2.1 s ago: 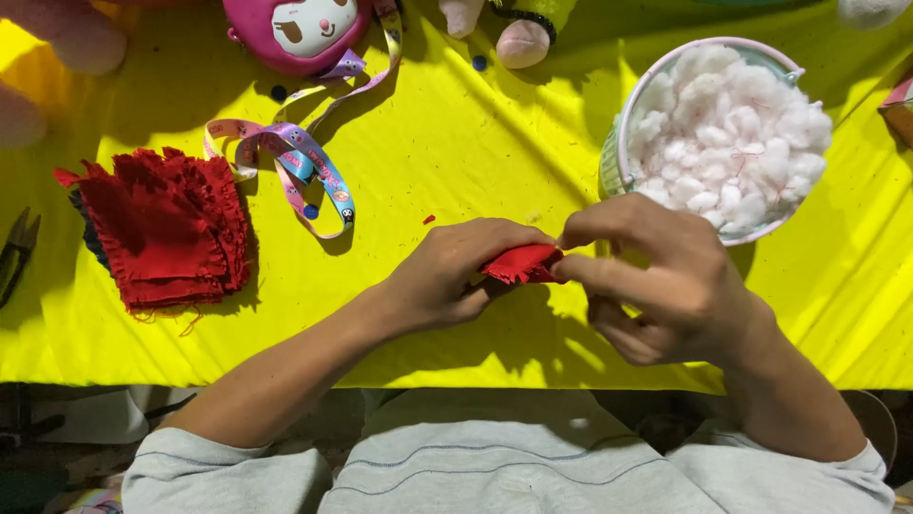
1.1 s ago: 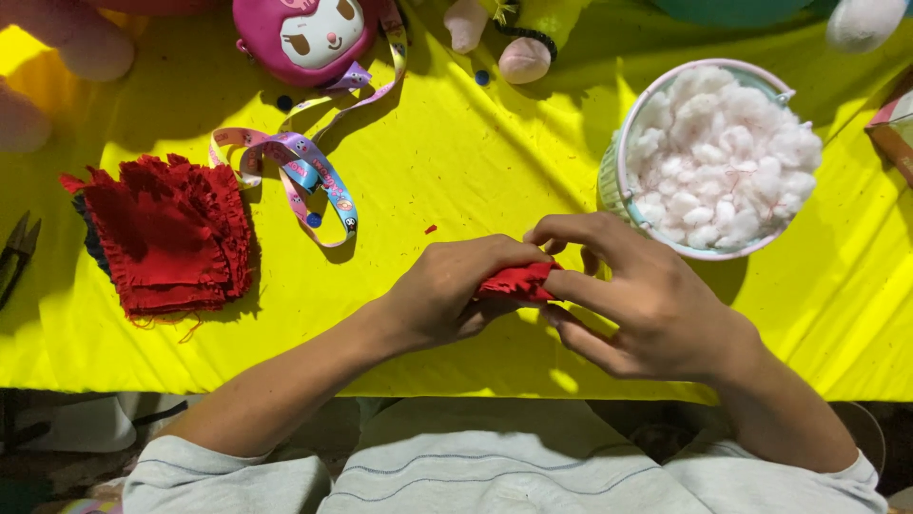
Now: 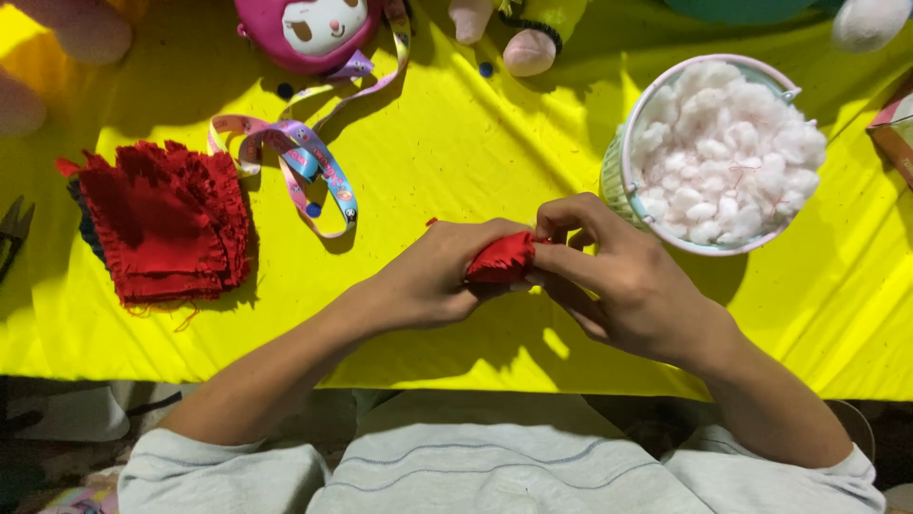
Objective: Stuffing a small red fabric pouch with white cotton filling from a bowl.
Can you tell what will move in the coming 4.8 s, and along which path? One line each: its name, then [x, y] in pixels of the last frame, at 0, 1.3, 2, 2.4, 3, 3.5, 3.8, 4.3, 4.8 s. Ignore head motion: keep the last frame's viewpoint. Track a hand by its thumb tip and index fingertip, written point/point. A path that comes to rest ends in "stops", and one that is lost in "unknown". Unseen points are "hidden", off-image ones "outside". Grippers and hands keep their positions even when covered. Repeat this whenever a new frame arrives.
small red fabric pouch: [502, 260] [506, 279] [505, 287] [506, 270] [525, 242] [530, 249] [519, 240] [525, 256] [532, 254]
left hand: [513, 283]/[534, 254] [500, 272]/[526, 246] [515, 279]/[533, 266] [508, 278]/[520, 241] [509, 259]/[529, 217] [505, 246]/[526, 218] [514, 262]/[531, 213] [538, 278]/[551, 234] [536, 258]/[543, 239]
right hand: [536, 273]/[528, 255] [533, 310]/[513, 260] [518, 316]/[499, 290] [523, 292]/[516, 254] [559, 265]/[571, 231] [534, 272]/[535, 247] [550, 274]/[546, 239] [558, 265]/[556, 235] [579, 241]/[573, 215]

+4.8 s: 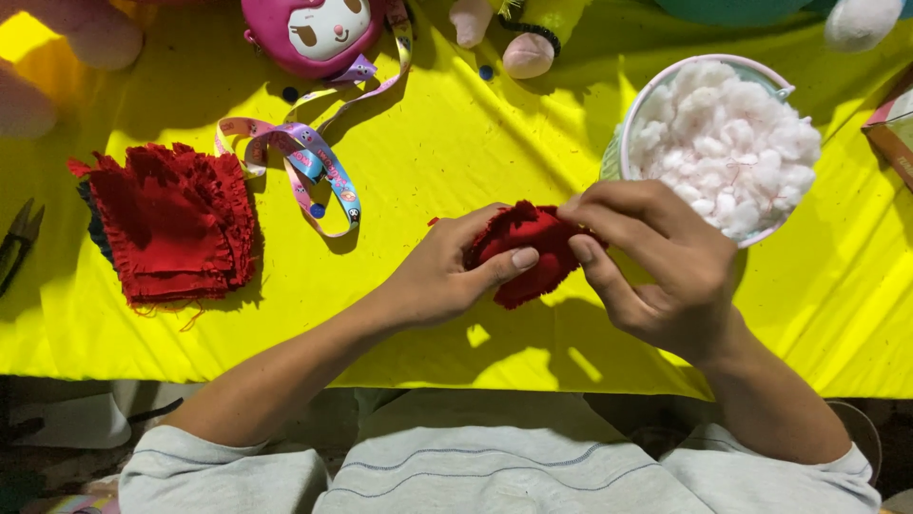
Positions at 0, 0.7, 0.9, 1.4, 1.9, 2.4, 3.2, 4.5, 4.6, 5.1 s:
small red fabric pouch: [529, 251] [511, 200] [509, 196] [510, 193] [509, 228] [522, 264] [517, 254] [517, 280] [516, 277] [520, 260]
left hand: [533, 255]/[540, 237] [498, 213]/[514, 165] [505, 232]/[505, 163] [508, 229]/[508, 159] [525, 253]/[527, 195] [515, 278]/[547, 244] [526, 274]/[543, 228] [531, 293]/[543, 255] [535, 288]/[540, 249] [520, 257]/[536, 242]
right hand: [575, 236]/[569, 211] [641, 193]/[646, 173] [673, 187]/[651, 168] [683, 159]/[684, 145] [700, 143]/[688, 138] [579, 272]/[566, 261] [565, 274]/[543, 251] [547, 297]/[536, 279] [561, 291]/[551, 270] [554, 266]/[565, 246]

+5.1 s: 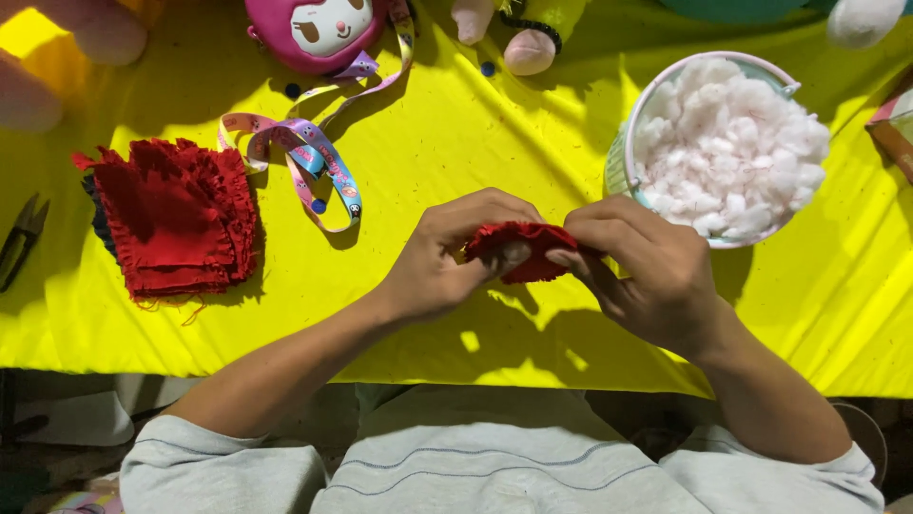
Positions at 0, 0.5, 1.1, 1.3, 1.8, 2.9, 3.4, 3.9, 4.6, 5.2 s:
small red fabric pouch: [522, 250] [536, 233] [529, 236] [527, 261] [544, 252] [513, 255] [514, 267] [522, 269] [524, 273] [509, 243]
left hand: [522, 247]/[539, 232] [532, 254]/[542, 217] [533, 256]/[516, 226] [534, 279]/[522, 238] [524, 261]/[528, 245] [532, 280]/[525, 224] [529, 286]/[531, 232] [523, 295]/[525, 241] [530, 298]/[529, 247] [528, 284]/[516, 211]
right hand: [556, 255]/[568, 235] [560, 257]/[575, 215] [540, 268]/[550, 228] [545, 279]/[545, 264] [566, 251]/[560, 238] [521, 288]/[530, 263] [528, 291]/[532, 265] [678, 178]/[679, 177] [694, 163]/[664, 136] [698, 136]/[720, 133]

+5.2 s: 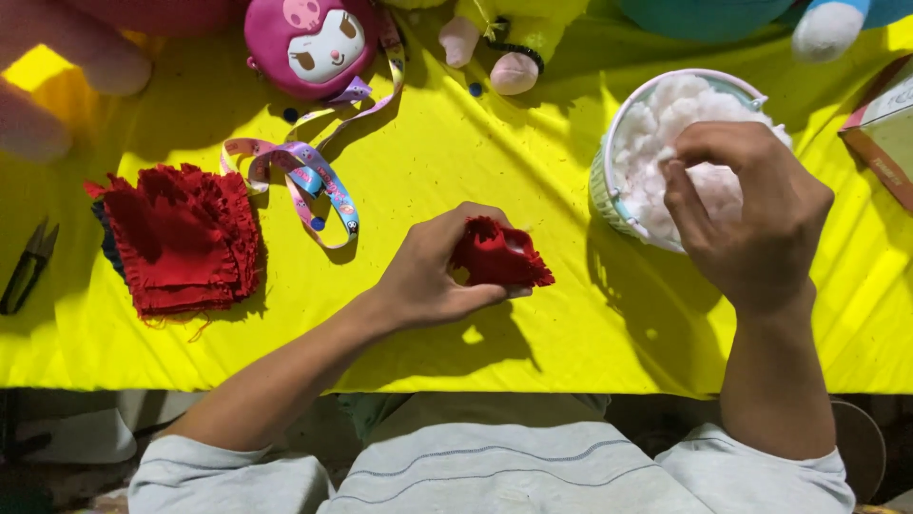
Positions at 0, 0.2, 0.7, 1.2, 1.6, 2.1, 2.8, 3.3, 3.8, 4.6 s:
small tuft of white cotton: hidden hidden [682, 138] [692, 145] [695, 164] [526, 249] [524, 258] [520, 256] hidden hidden
left hand: [518, 294]/[505, 226] [522, 293]/[500, 222] [519, 292]/[504, 225] [521, 295]/[504, 226] [520, 293]/[506, 233] [521, 298]/[514, 245] stops
right hand: [669, 153]/[688, 151] [663, 151]/[663, 146] [686, 136]/[689, 126] [696, 138]/[685, 121] [704, 158]/[687, 139] [543, 276]/[540, 258] [551, 277]/[532, 264] [536, 276]/[527, 259] [536, 275]/[528, 261] [523, 285]/[519, 273]

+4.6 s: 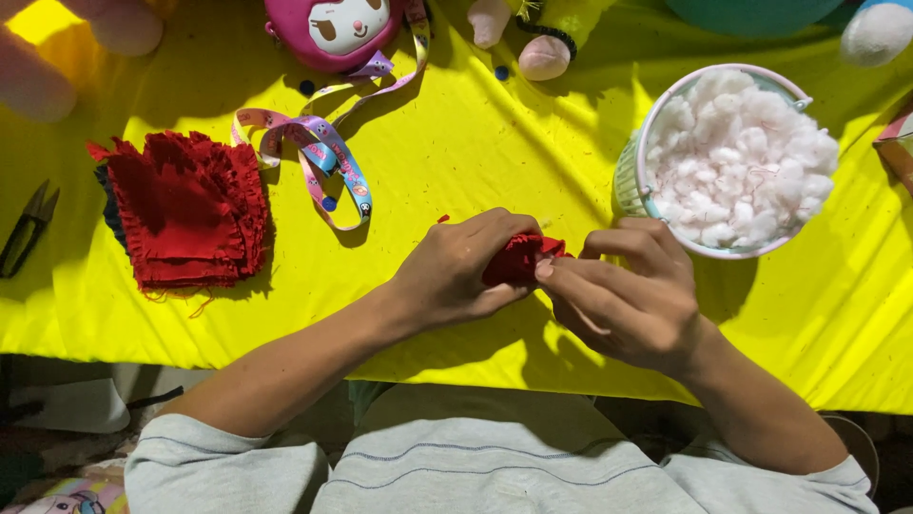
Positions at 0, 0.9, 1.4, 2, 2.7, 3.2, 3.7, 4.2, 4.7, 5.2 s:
small red fabric pouch: [521, 260] [519, 261] [529, 264] [527, 256] [529, 264] [540, 268] [536, 268] [532, 268] [536, 254] [538, 240]
left hand: [532, 280]/[535, 234] [537, 288]/[536, 235] [546, 295]/[550, 241] [515, 269]/[546, 233] [504, 271]/[543, 237] [524, 285]/[545, 248] [528, 279]/[547, 242] [534, 282]/[549, 241] [531, 270]/[550, 235] [538, 259]/[536, 202]
right hand: [544, 280]/[543, 268] [560, 273]/[552, 252] [556, 279]/[565, 257] [547, 285]/[540, 262] [546, 283]/[560, 252] [550, 288]/[566, 259] [563, 295]/[556, 255] [562, 293]/[556, 260] [559, 266]/[561, 251] [717, 239]/[749, 221]

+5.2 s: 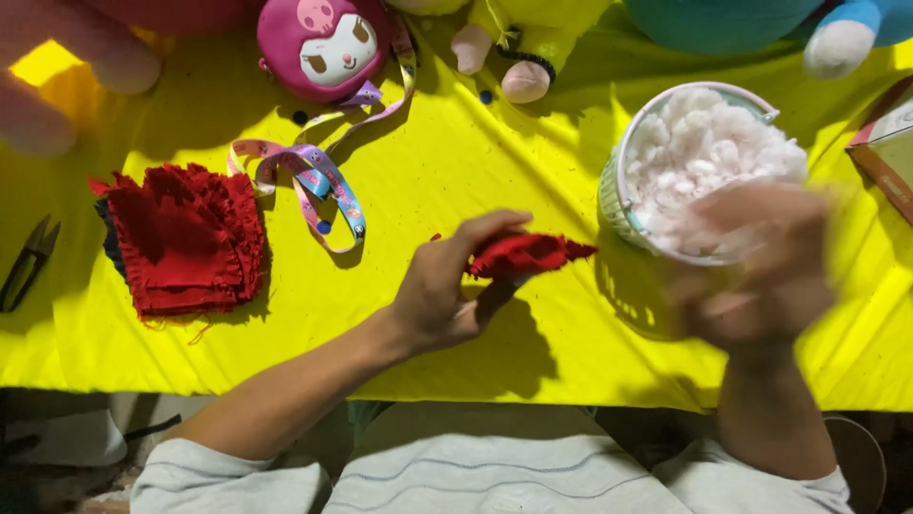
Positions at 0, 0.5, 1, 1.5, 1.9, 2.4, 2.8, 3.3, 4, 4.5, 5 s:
left hand: [525, 274]/[520, 220] [519, 279]/[514, 228] [511, 287]/[518, 233] [516, 287]/[517, 230] stops
right hand: [692, 249]/[720, 231] [664, 179]/[665, 122] [650, 194]/[648, 151] [640, 186]/[652, 170] [648, 187]/[654, 177] [661, 172]/[674, 127] [674, 152]/[679, 142] [684, 176]/[684, 165] [661, 169]/[665, 154] [670, 151]/[680, 135] [670, 174]/[674, 156]

